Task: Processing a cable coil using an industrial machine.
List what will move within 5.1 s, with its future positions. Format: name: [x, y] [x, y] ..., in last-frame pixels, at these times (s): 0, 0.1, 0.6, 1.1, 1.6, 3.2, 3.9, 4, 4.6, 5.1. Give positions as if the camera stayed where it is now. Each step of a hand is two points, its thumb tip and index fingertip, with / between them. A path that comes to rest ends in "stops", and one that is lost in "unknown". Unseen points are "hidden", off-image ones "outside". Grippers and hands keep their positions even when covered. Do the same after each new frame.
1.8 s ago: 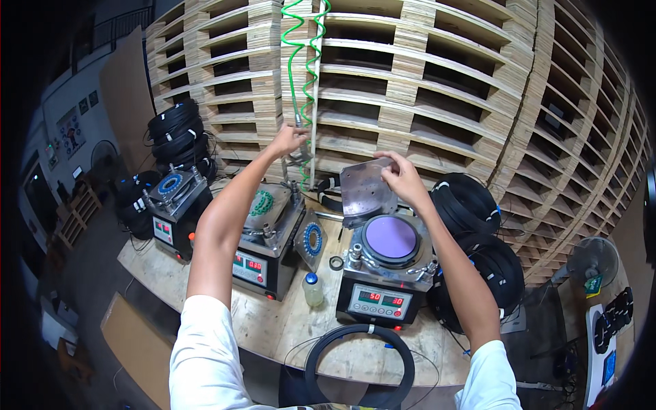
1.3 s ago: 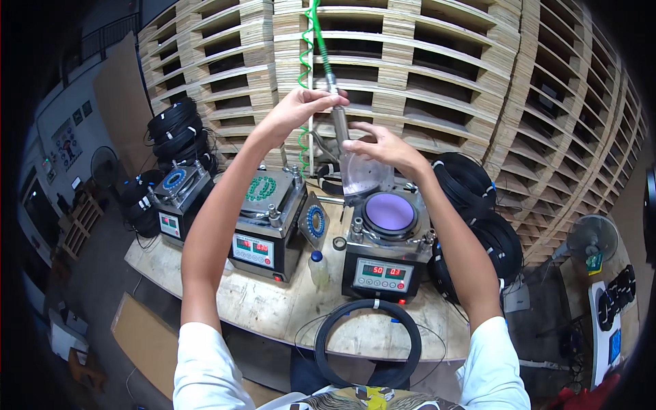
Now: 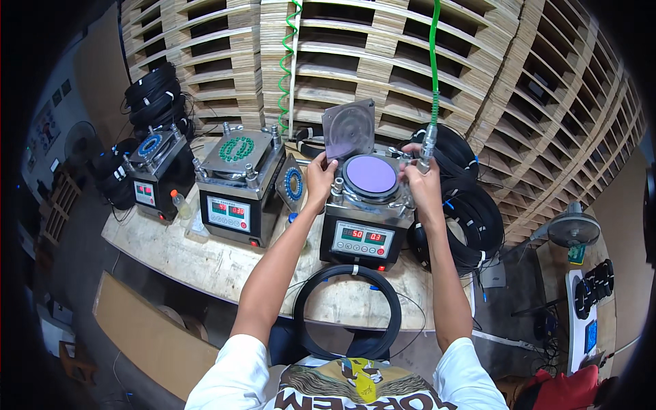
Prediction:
metal air gun with green hose: [424, 159] [425, 163] [378, 155] [405, 132] [443, 155] [439, 164] [447, 141] [446, 139] [380, 142] [261, 71]
purple polishing disc: [370, 174] [370, 174] [370, 174] [370, 174] [381, 174] [376, 159] [380, 175] [379, 174] [371, 176] [371, 176]
left hand: [339, 160]/[337, 153] [339, 162]/[337, 154] [341, 161]/[341, 157] [344, 161]/[343, 156] [379, 178]/[376, 153] [361, 167]/[368, 153] [380, 193]/[377, 179] [379, 193]/[373, 176] [384, 110]/[389, 105] [279, 45]/[276, 43]
right hand: [410, 168]/[408, 150] [408, 172]/[406, 156] [368, 162]/[365, 148] [398, 132]/[399, 121] [422, 157]/[422, 141] [411, 169]/[415, 150] [421, 144]/[421, 131] [420, 143]/[420, 129] [371, 162]/[360, 154] [405, 168]/[402, 161]

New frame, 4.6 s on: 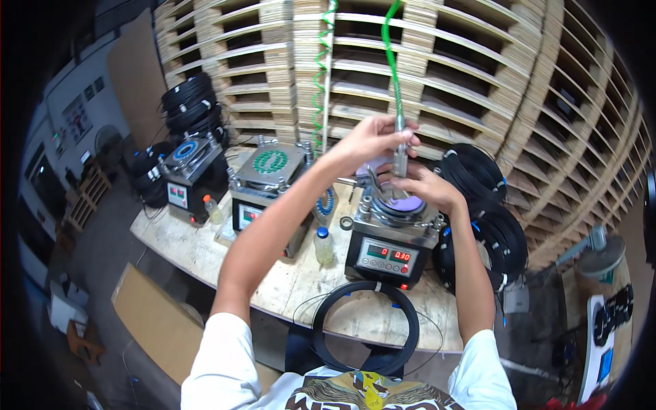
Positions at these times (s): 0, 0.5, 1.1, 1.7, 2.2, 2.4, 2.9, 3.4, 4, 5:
metal air gun with green hose: [400, 162] [295, 87] [300, 104] [307, 115] stops
square metal fixture plate with green sockets: [373, 167] [373, 167] [373, 167] [373, 167] [373, 167] [373, 167] [378, 145] stops
clear bottle with blue cap: [324, 247] [324, 247] [324, 247] [324, 247] [336, 200] [379, 164] [426, 198] [399, 167] [394, 172] [315, 205]
left hand: [409, 129]/[415, 124] [310, 61]/[307, 60] [302, 81]/[294, 78] [317, 241]/[318, 214] [341, 208]/[339, 189] [378, 180]/[378, 154] [362, 169]/[354, 158] [368, 171]/[365, 171] [366, 172]/[364, 170] [328, 208]/[312, 189]
right hand: [397, 181]/[387, 171] [431, 187]/[428, 179] [435, 193]/[431, 183] [438, 186]/[434, 179] [412, 190]/[414, 174] [387, 186]/[396, 153] [431, 210]/[429, 181] [415, 178]/[411, 161] [407, 183]/[408, 166] [423, 182]/[423, 172]

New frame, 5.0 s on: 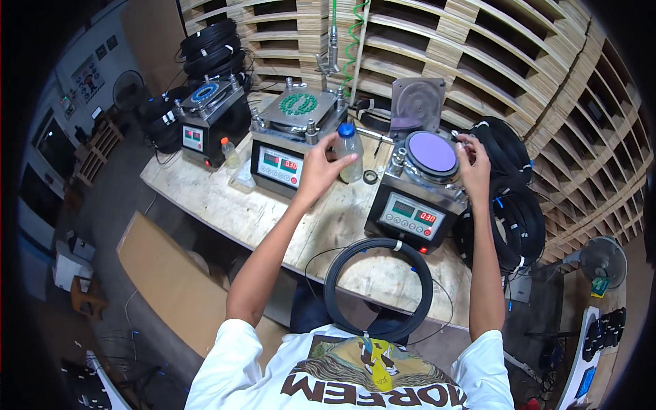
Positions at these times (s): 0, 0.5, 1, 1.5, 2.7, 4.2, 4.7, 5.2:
square metal fixture plate with green sockets: [417, 105] [417, 105] [416, 102] [450, 133] [438, 149] stops
clear bottle with blue cap: [348, 153] [343, 194] [346, 190] stops
black cable coil with blue connectors: [378, 290] [378, 290] [378, 290] [378, 290] [378, 290] [373, 281] [286, 156] [291, 146]
left hand: [361, 157]/[346, 137] [354, 194]/[339, 172] [404, 123]/[401, 112] [409, 141]/[433, 129] [414, 146]/[408, 137] [344, 253]/[340, 242] [243, 126]/[244, 127] [271, 113]/[272, 110]
right hand: [461, 147]/[462, 138] [472, 149]/[470, 142] [469, 151]/[466, 144] [471, 131]/[468, 138] [463, 158]/[464, 154] [417, 271]/[427, 253] [334, 136]/[350, 112] [330, 132]/[350, 118]

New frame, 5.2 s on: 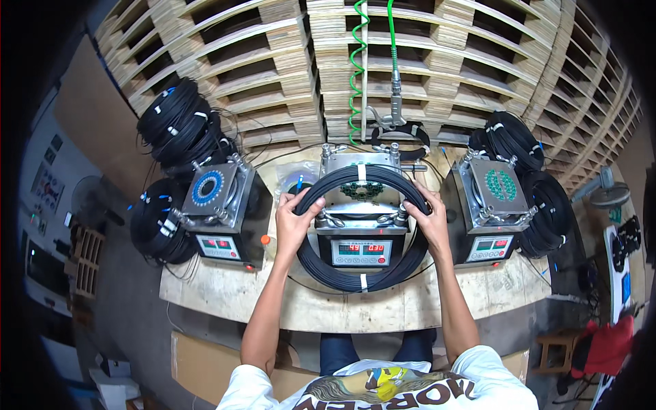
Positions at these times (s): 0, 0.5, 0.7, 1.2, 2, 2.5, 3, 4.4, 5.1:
left hand: [326, 201]/[315, 192] [292, 191]/[296, 186] [234, 198]/[239, 183] [320, 138]/[332, 120] [344, 149]/[342, 147] [346, 150]/[343, 147] [344, 148]/[340, 147] [356, 155]/[355, 145] [363, 152]/[364, 149]
right hand: [408, 205]/[417, 180] [437, 187]/[435, 176] [466, 174]/[464, 163] [394, 128]/[388, 119] [378, 157]/[379, 155] [374, 162]/[366, 155] [373, 165]/[375, 157] stops

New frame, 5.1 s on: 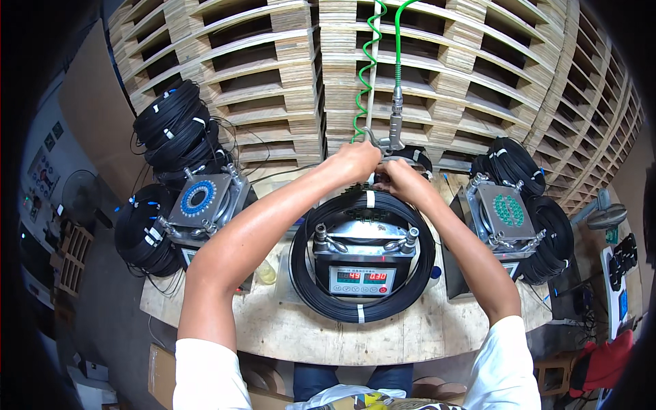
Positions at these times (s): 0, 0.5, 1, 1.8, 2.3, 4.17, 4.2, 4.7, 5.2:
left hand: [365, 173]/[366, 169] [373, 171]/[366, 164] [371, 165]/[365, 159] [367, 159]/[365, 169] [361, 163]/[369, 166] [323, 150]/[326, 156] [323, 150]/[326, 155] [324, 187]/[322, 174] [326, 252]/[323, 246]
right hand: [378, 187]/[375, 174] [382, 165]/[391, 173] [383, 159]/[400, 154] [405, 159]/[401, 153] [410, 157]/[408, 151] [415, 180]/[421, 172] [416, 180]/[421, 173] [423, 179]/[427, 175] [422, 181]/[425, 176]

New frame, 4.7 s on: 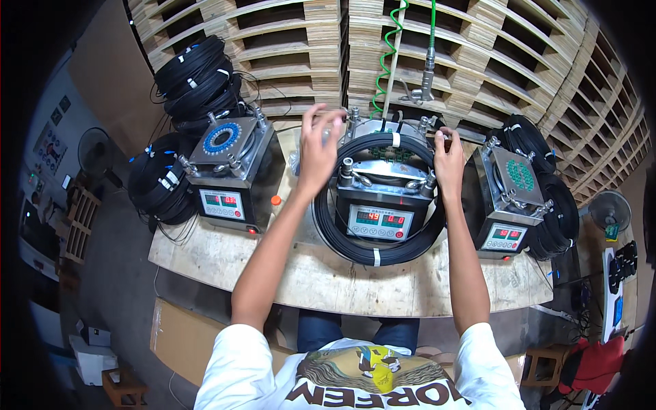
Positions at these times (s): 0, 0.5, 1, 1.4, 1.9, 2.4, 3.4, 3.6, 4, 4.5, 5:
left hand: [351, 127]/[349, 117] [348, 189]/[346, 183] [334, 181]/[328, 167] [334, 179]/[332, 179] [331, 179]/[327, 179] [328, 180]/[324, 179] [333, 190]/[329, 175] [332, 191]/[329, 175] [333, 195]/[315, 171] [329, 187]/[318, 168] [335, 191]/[318, 168]
right hand: [442, 131]/[446, 130] [442, 133]/[444, 130] [442, 136]/[442, 133] [447, 153]/[448, 145] [438, 198]/[439, 189] [443, 192]/[451, 187] [397, 232]/[404, 220] [397, 231]/[404, 219] [433, 221]/[437, 216] [458, 189]/[451, 177] [458, 189]/[449, 177]

